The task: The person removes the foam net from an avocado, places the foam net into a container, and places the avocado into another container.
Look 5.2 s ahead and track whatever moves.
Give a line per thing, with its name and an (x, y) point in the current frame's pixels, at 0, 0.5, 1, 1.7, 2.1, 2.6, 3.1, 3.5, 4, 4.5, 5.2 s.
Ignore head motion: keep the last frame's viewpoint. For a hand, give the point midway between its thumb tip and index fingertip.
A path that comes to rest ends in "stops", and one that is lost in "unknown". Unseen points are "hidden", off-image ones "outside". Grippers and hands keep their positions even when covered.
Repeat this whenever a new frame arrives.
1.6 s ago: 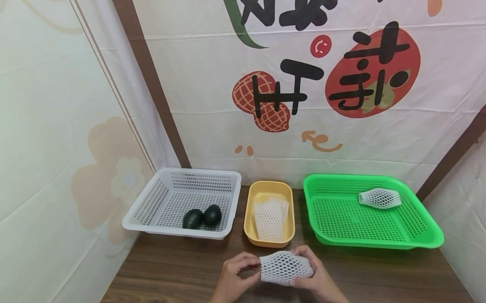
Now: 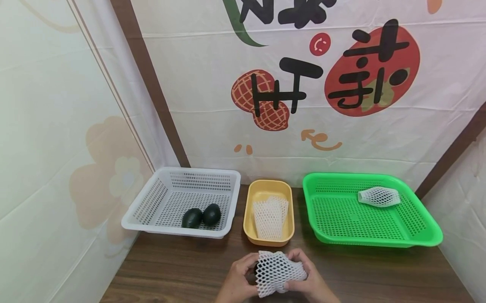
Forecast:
dark green avocado: (273, 272) (267, 273) (262, 269) (261, 270) (258, 270) (253, 271) (249, 269) (248, 268) (240, 262) (228, 250) (214, 232)
white foam net: (279, 273) (279, 273) (275, 269) (274, 270) (274, 270) (275, 270) (275, 268) (277, 268) (281, 262) (280, 254) (280, 238)
left hand: (259, 271) (259, 271) (253, 269) (250, 270) (248, 270) (243, 269) (241, 267) (240, 267) (231, 261) (218, 249) (206, 231)
right hand: (277, 270) (276, 270) (279, 265) (285, 269) (286, 269) (287, 270) (288, 270) (290, 269) (293, 265) (292, 258) (290, 246)

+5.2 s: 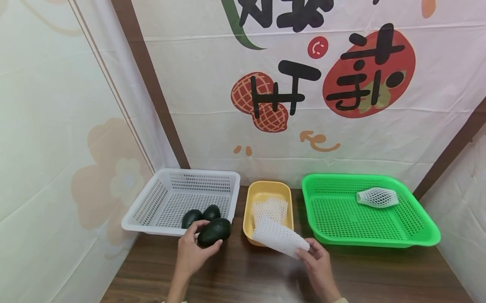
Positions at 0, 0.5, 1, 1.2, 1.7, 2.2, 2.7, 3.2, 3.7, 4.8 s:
dark green avocado: (214, 232) (210, 224) (210, 220) (211, 219) (211, 217) (211, 217) (211, 218) (212, 218) (214, 219) (215, 223)
white foam net: (279, 238) (280, 224) (279, 219) (281, 217) (279, 213) (276, 212) (274, 211) (272, 210) (270, 210) (268, 211)
left hand: (206, 232) (201, 222) (202, 219) (203, 219) (202, 218) (202, 217) (202, 218) (204, 218) (206, 218) (207, 221)
right hand: (290, 246) (288, 237) (286, 232) (286, 230) (282, 227) (280, 223) (273, 220) (266, 218) (263, 217) (259, 220)

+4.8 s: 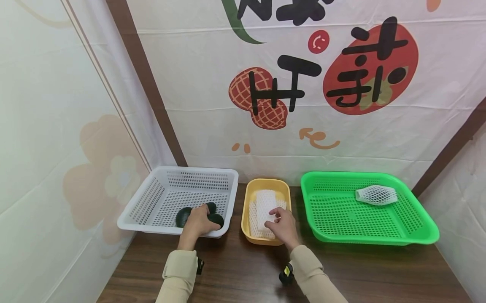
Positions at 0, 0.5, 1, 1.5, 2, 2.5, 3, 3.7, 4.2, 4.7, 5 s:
left hand: (205, 220) (205, 216) (204, 213) (208, 222) (211, 230) (212, 233) stops
right hand: (258, 218) (259, 214) (262, 208) (274, 201) (296, 194) (313, 186) (334, 185) (355, 180) (363, 182) (366, 188) (367, 189)

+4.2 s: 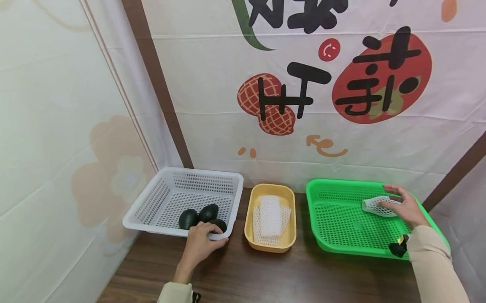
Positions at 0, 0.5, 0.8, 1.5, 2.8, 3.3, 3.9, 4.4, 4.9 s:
right hand: (371, 192) (374, 198) (375, 199) (377, 202) (380, 208) (375, 211) (371, 211) (370, 208) (369, 202)

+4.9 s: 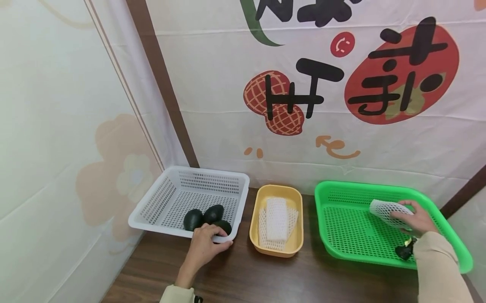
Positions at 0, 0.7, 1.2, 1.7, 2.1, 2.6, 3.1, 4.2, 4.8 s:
avocado wrapped in white foam net: (393, 215) (394, 208) (393, 207) (391, 207) (391, 209) (388, 212) (385, 213) (376, 217) (369, 220)
right hand: (383, 208) (384, 202) (384, 201) (383, 202) (383, 205) (380, 209) (376, 212) (368, 217) (362, 219)

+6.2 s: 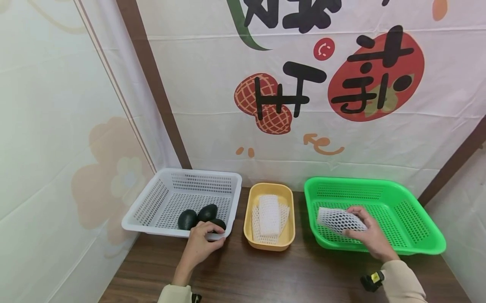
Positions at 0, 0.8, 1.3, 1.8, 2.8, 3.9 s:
avocado wrapped in white foam net: (342, 223) (337, 227) (335, 228) (333, 231) (322, 239) (313, 246)
left hand: (214, 236) (215, 235) (215, 234) (217, 234) (222, 237) (230, 245)
right hand: (335, 222) (332, 226) (330, 227) (328, 231) (317, 239) (309, 246)

